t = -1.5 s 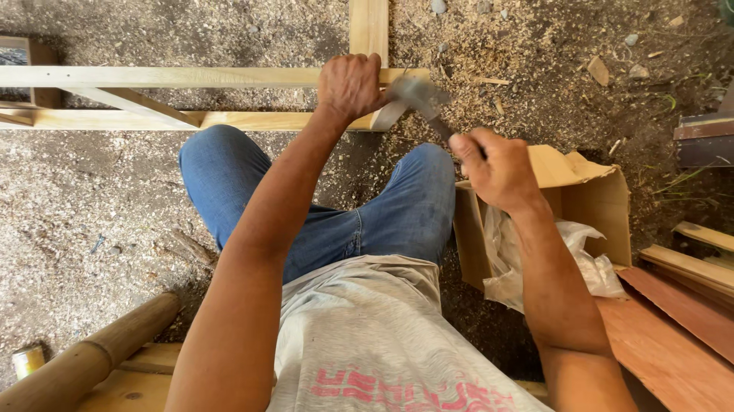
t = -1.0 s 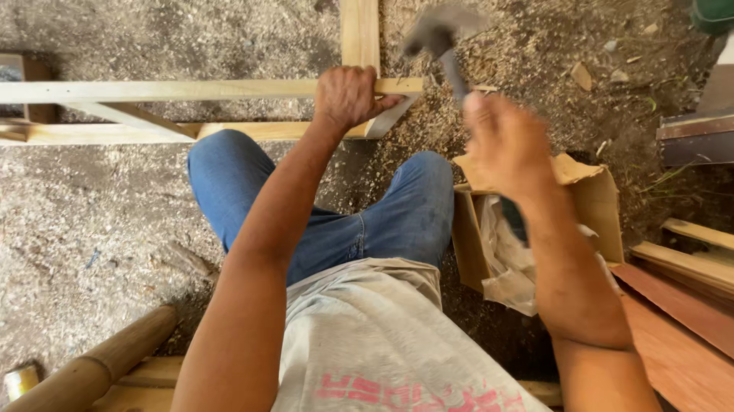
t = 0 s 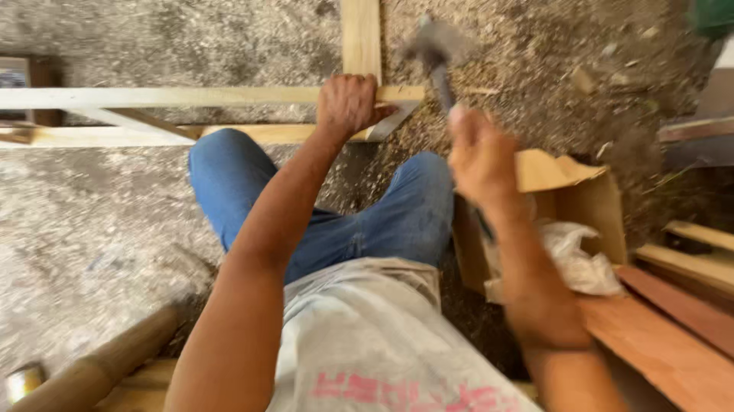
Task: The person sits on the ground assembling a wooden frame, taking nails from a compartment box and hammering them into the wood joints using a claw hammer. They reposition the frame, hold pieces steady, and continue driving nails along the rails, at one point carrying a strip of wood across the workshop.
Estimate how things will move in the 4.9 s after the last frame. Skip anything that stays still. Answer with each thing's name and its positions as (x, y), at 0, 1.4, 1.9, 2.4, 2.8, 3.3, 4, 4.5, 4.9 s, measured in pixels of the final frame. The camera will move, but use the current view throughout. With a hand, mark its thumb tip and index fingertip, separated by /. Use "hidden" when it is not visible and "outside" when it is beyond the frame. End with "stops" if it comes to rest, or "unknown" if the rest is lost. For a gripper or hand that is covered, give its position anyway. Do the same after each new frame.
black claw hammer: (448, 101) (436, 122) (427, 124) (426, 116) (325, 103) (237, 126) (223, 186) (216, 183) (59, 153)
left hand: (397, 114)/(359, 102) (393, 118)/(360, 103) (390, 111)/(359, 95) (386, 112)/(362, 85) (250, 140)/(232, 113) (220, 157)/(197, 144) (230, 254)/(223, 238) (227, 222)/(204, 213) (77, 206)/(84, 220)
right hand: (459, 110)/(462, 129) (445, 120)/(449, 143) (428, 130)/(438, 147) (423, 122)/(434, 137) (307, 110)/(332, 124) (210, 131)/(247, 139) (198, 199)/(247, 201) (192, 199)/(247, 203) (25, 172)/(105, 183)

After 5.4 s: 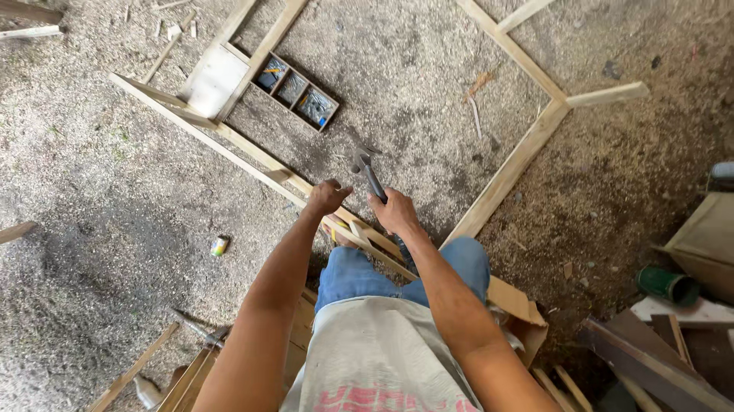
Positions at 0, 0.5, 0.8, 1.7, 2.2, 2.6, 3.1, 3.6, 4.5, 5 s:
black claw hammer: (377, 189) (312, 143) (267, 143) (265, 178) (230, 209) (220, 203) outside outside outside outside
wooden frame assembly: (367, 126) (367, 126) (367, 126) (323, 125) (301, 150) (312, 115) (312, 115) (312, 115) hidden hidden
left hand: (357, 187)/(341, 187) (300, 178)/(294, 188) (267, 201)/(269, 209) (360, 217)/(355, 226) (331, 252)/(329, 257) (283, 222)/(277, 232) (257, 48)/(246, 49) outside outside outside
right hand: (367, 195)/(381, 207) (305, 155)/(320, 155) (267, 158)/(279, 153) (270, 189)/(271, 186) (230, 222)/(232, 219) (228, 215)/(231, 208) (225, 5)/(239, 5) outside outside outside

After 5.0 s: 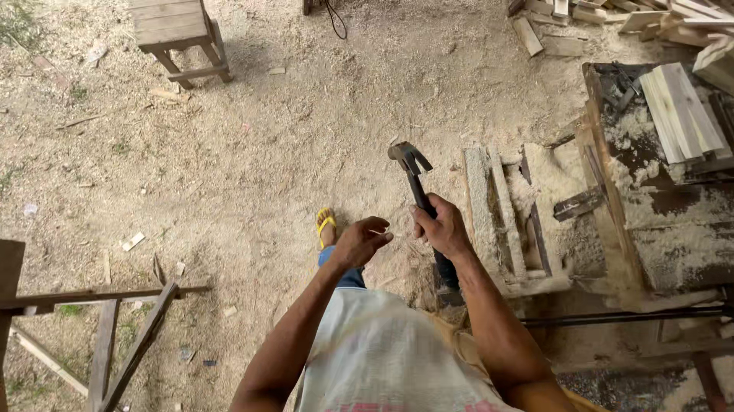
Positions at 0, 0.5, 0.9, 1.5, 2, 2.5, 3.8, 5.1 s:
black claw hammer: (423, 204) (482, 55) outside outside outside outside outside (336, 173)
long wooden strip: hidden hidden hidden hidden outside outside outside (389, 235)
left hand: (390, 234)/(385, 224) (442, 68)/(439, 66) outside outside outside outside outside (367, 237)/(377, 241)
right hand: (411, 208)/(413, 214) (471, 52)/(470, 62) outside outside outside outside outside (351, 182)/(353, 184)

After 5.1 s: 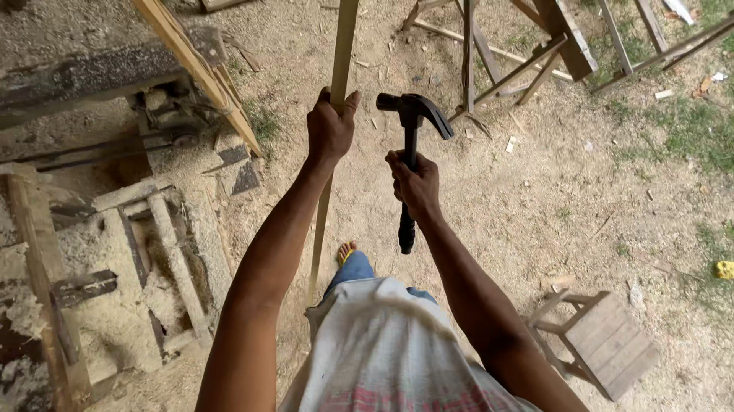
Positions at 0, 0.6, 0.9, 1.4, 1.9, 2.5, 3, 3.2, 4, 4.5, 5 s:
black claw hammer: (411, 158) outside outside outside outside outside outside outside outside outside outside
long wooden strip: (337, 103) outside outside outside outside outside outside outside outside outside outside
left hand: (362, 83)/(347, 97) outside outside outside outside outside outside outside outside outside outside
right hand: (393, 152)/(389, 157) outside outside outside outside outside outside outside outside outside outside

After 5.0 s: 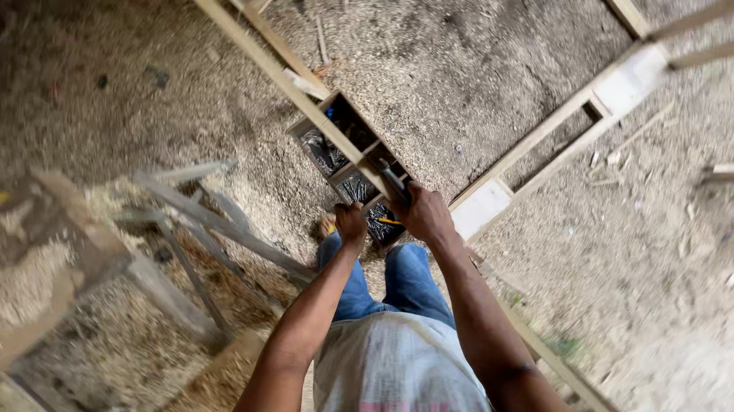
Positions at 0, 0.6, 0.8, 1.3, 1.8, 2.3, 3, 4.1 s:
black claw hammer: (399, 191) (393, 189) (395, 185) (386, 157) (392, 142) (394, 144) (394, 143) (424, 186)
wooden compartment box of nails: (353, 172) (365, 140) (368, 130) (372, 112) (388, 105) (388, 112) stops
long wooden strip: (378, 183) (380, 181) (382, 173) (371, 143) (382, 138) (388, 143) (396, 153) (397, 164)
left hand: (359, 195)/(355, 197) (354, 156)/(345, 170) (356, 151)/(350, 165) (366, 135)/(360, 146) (389, 126)/(385, 132) (405, 140)/(401, 146) (359, 145)/(358, 125) (355, 109)/(355, 110)
right hand: (386, 202)/(404, 195) (379, 195)/(396, 196) (382, 187)/(398, 188) (378, 162)/(390, 158) (386, 147)/(395, 144) (392, 145)/(397, 140) (393, 147)/(396, 143) (411, 183)/(419, 179)

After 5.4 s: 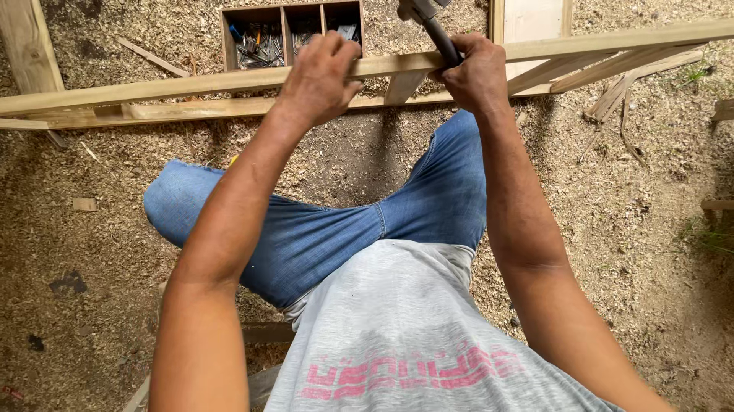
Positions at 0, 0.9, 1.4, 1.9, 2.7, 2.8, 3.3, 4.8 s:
black claw hammer: (450, 54) (448, 56) (459, 55) (474, 57) (470, 55) (470, 52) (461, 52) (469, 58)
long wooden strip: (373, 66) (371, 77) (343, 93) (333, 108) (351, 98) (350, 97) (351, 92) (377, 65)
left hand: (359, 84)/(353, 59) (330, 61)/(325, 55) (311, 40)/(311, 37) (313, 46)/(312, 45) (313, 57)/(318, 59) (314, 57)/(319, 62) (311, 54)/(306, 42) (415, 32)/(421, 51)
right hand: (428, 66)/(435, 51) (419, 82)/(436, 66) (425, 83)/(442, 56) (436, 92)/(451, 64) (435, 87)/(450, 59) (433, 87)/(448, 59) (427, 84)/(445, 60) (445, 48)/(446, 40)

